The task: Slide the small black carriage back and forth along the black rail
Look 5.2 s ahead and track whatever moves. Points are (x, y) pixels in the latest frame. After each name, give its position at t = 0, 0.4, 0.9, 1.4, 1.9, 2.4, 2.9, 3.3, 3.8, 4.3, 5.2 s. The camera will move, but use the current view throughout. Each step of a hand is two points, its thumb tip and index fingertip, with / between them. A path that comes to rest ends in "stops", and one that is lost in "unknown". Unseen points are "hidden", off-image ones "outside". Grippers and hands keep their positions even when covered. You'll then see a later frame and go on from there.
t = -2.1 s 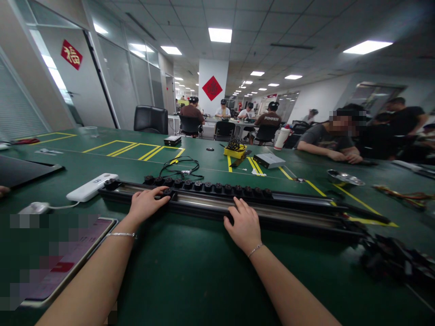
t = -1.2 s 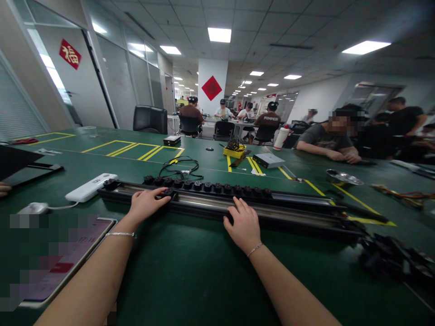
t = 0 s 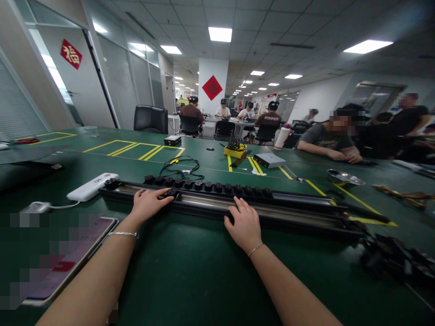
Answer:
left hand: (172, 196)/(168, 191) (173, 197)/(168, 191) (173, 197)/(168, 190) (174, 197)/(170, 190) (176, 197)/(171, 191) (177, 197)/(172, 191) (177, 198)/(173, 192) (177, 198)/(175, 190) stops

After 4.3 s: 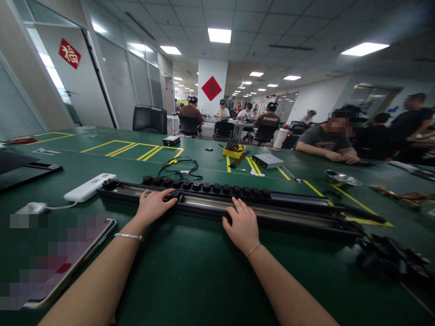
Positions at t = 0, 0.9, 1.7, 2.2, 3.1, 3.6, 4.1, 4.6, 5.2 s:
left hand: (176, 199)/(174, 191) (178, 199)/(175, 191) (177, 197)/(177, 189) (177, 195)/(179, 189) (177, 196)/(181, 190) stops

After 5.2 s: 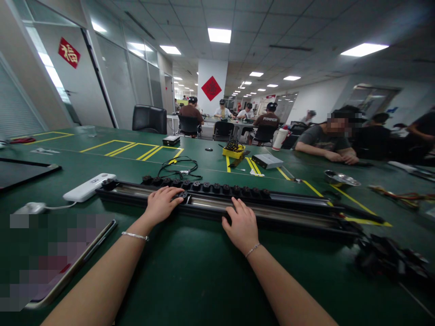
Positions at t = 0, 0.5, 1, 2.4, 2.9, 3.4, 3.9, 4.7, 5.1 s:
small black carriage: (184, 197) (185, 197) (187, 198) (189, 198) (189, 198) (190, 198) (192, 198) stops
left hand: (181, 197)/(183, 191) (182, 198)/(184, 191) (183, 198)/(185, 191) (187, 198)/(189, 192) (188, 199)/(189, 192) (188, 199)/(189, 191) (190, 199)/(190, 192) stops

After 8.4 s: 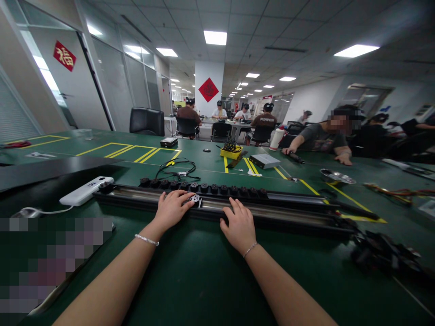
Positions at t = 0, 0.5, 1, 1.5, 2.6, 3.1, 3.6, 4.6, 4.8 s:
left hand: (192, 201)/(193, 194) (192, 201)/(193, 194) (193, 201)/(195, 194) (195, 201)/(196, 194) (197, 203)/(198, 194) (196, 203)/(198, 194) (198, 206)/(199, 194) (201, 211)/(200, 194) (201, 212)/(200, 194)

